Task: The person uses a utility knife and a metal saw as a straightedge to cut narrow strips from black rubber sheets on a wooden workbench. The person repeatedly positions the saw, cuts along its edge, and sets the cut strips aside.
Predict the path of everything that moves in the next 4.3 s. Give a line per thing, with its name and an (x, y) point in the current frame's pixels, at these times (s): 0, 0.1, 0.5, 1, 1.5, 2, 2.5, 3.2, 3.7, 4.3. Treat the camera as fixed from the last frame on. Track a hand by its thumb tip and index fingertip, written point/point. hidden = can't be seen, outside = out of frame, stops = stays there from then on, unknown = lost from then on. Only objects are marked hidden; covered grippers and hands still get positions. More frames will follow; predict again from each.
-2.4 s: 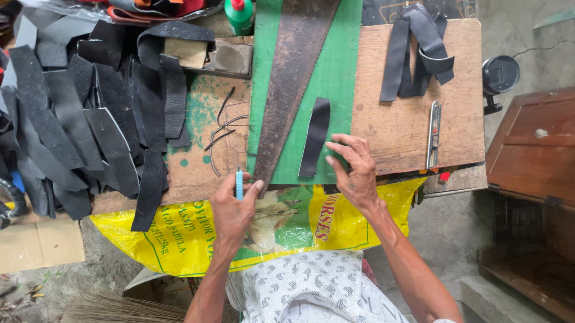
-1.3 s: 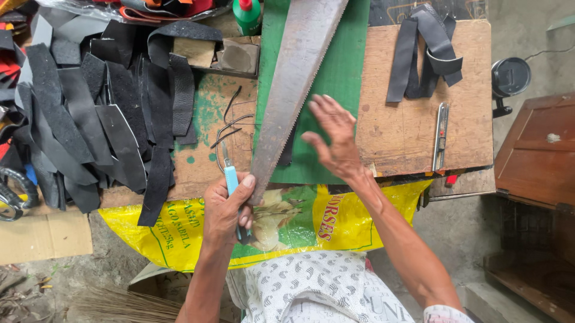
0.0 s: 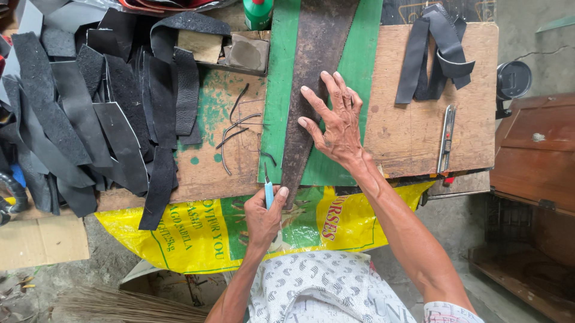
light blue utility knife: (269, 194) (268, 193) (270, 193) (269, 195) (268, 194) (267, 191) (267, 189) (266, 188) (266, 186) (274, 180)
left hand: (284, 190)/(283, 191) (283, 189)/(284, 190) (285, 189)/(286, 191) (290, 197)/(286, 193) (285, 191)/(285, 191) (284, 185)/(286, 191) (284, 183)/(285, 192) (282, 183)/(284, 192) (283, 179)/(284, 190) (276, 187)/(275, 176)
right hand: (302, 121)/(304, 91) (302, 121)/(305, 91) (303, 120)/(306, 90) (308, 119)/(319, 107) (305, 120)/(307, 92) (302, 119)/(304, 88) (300, 119)/(303, 87) (297, 125)/(302, 88) (291, 155)/(301, 95) (291, 162)/(296, 106)

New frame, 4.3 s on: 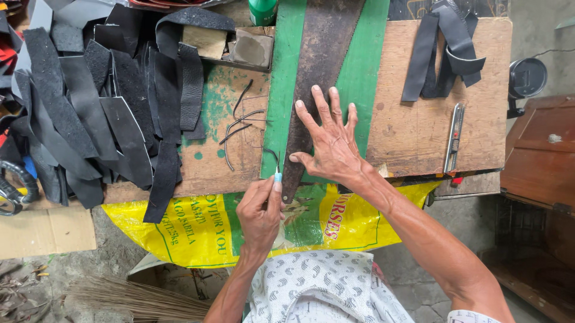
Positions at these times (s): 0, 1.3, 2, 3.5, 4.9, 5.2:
light blue utility knife: (278, 179) (283, 178) (281, 193) (283, 176) stops
left hand: (279, 187)/(279, 175) (283, 182)/(285, 176) (281, 196)/(282, 188) (283, 182)/(286, 175) (282, 182)/(281, 172) (282, 181)/(282, 172)

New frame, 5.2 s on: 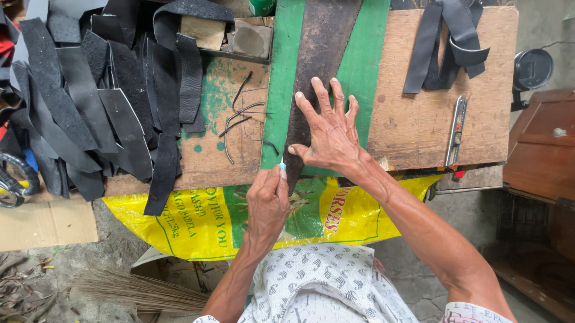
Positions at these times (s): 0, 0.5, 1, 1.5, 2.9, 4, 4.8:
rusty hand saw blade: (316, 74) (317, 73) (291, 72) (297, 78) (312, 64) (312, 64) (305, 63)
light blue utility knife: (282, 169) (280, 184) (227, 183) (236, 185) (152, 174) (254, 174) (237, 162)
black rubber strip with pale edge: hidden hidden (297, 128) (297, 128) (409, 77) stops
black rubber strip: (163, 175) (163, 175) (163, 175) (163, 175) (163, 156) (309, 105) (291, 98)
left hand: (282, 175)/(282, 165) (280, 187)/(279, 177) (241, 175)/(232, 171) (250, 178)/(240, 169) (171, 166)/(144, 163) (281, 175)/(255, 168) (259, 164)/(240, 162)
right hand: (295, 153)/(300, 97) (295, 152)/(300, 95) (313, 120)/(324, 97) (340, 118)/(345, 103) (377, 109)/(384, 88) (291, 150)/(286, 121) (310, 101)/(308, 85)

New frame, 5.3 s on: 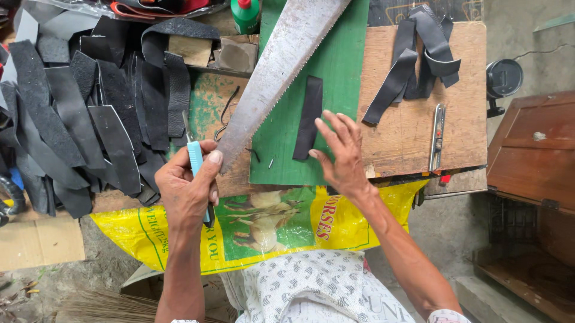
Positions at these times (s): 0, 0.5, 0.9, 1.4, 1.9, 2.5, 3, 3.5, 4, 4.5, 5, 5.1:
rusty hand saw blade: (278, 65) (278, 69) (291, 76) (311, 86) (309, 85) (310, 83) stops
light blue utility knife: (195, 158) (195, 158) (222, 164) (268, 202) (266, 195) stops
black rubber strip: (308, 118) (308, 118) (290, 130) (285, 116) hidden hidden hidden hidden hidden hidden hidden hidden
left hand: (218, 154)/(217, 146) (216, 155)/(215, 146) (239, 166)/(239, 163) (280, 197)/(279, 195) (279, 190)/(278, 189) stops
right hand: (314, 152)/(318, 124) (314, 152)/(315, 122) (300, 145)/(305, 112) (298, 124)/(304, 91) (296, 112)/(300, 82) (280, 153)/(296, 90) (304, 117)/(299, 94) (301, 103)/(291, 72) (300, 102)/(299, 76) (297, 105)/(299, 74) (282, 145)/(304, 72) (281, 146)/(303, 73)

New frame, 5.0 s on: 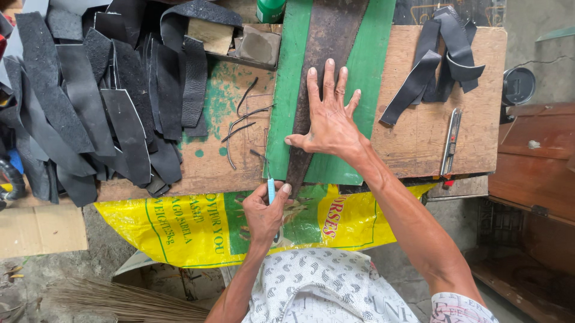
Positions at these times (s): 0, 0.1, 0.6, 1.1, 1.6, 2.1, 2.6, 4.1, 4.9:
rusty hand saw blade: (323, 80) (323, 80) (324, 79) (323, 82) (320, 83) (319, 83) (319, 84) (321, 88) (320, 91)
light blue utility knife: (271, 189) (271, 191) (271, 190) (267, 191) (266, 191) (265, 189) (264, 147) (298, 96) (295, 109)
left hand: (286, 187)/(284, 187) (286, 187)/(284, 187) (286, 188)/(284, 187) (284, 189)/(279, 193) (282, 187)/(278, 190) (281, 187)/(278, 189) (266, 154)/(267, 138) (297, 104)/(297, 109) (294, 114)/(293, 118)
right hand: (289, 145)/(316, 70) (288, 147)/(315, 70) (288, 152)/(317, 73) (294, 153)/(311, 84) (294, 152)/(311, 84) (294, 150)/(311, 84) (301, 144)/(308, 84) (312, 135)/(308, 84) (311, 134)/(308, 82)

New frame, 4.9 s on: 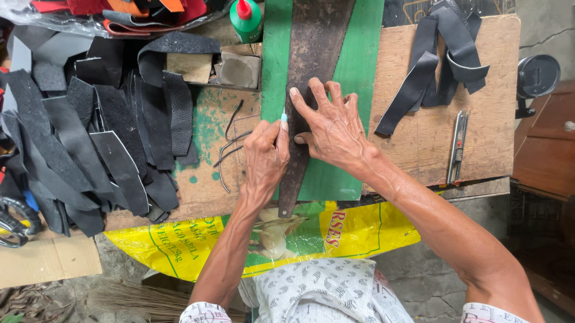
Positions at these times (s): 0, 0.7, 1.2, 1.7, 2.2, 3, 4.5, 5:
light blue utility knife: (284, 119) (284, 102) (283, 99) (284, 116) (281, 107) (283, 111) (282, 137) (281, 135)
left hand: (284, 124)/(283, 128) (282, 107)/(283, 105) (282, 105)/(284, 104) (284, 121)/(284, 122) (279, 114)/(280, 110) (282, 118)/(282, 120) (285, 144)/(285, 135) (282, 139)/(284, 133)
right hand: (304, 142)/(295, 90) (303, 143)/(294, 90) (303, 143)/(294, 89) (302, 142)/(294, 89) (301, 142)/(293, 89) (301, 142)/(292, 89) (299, 143)/(289, 118) (298, 149)/(291, 120)

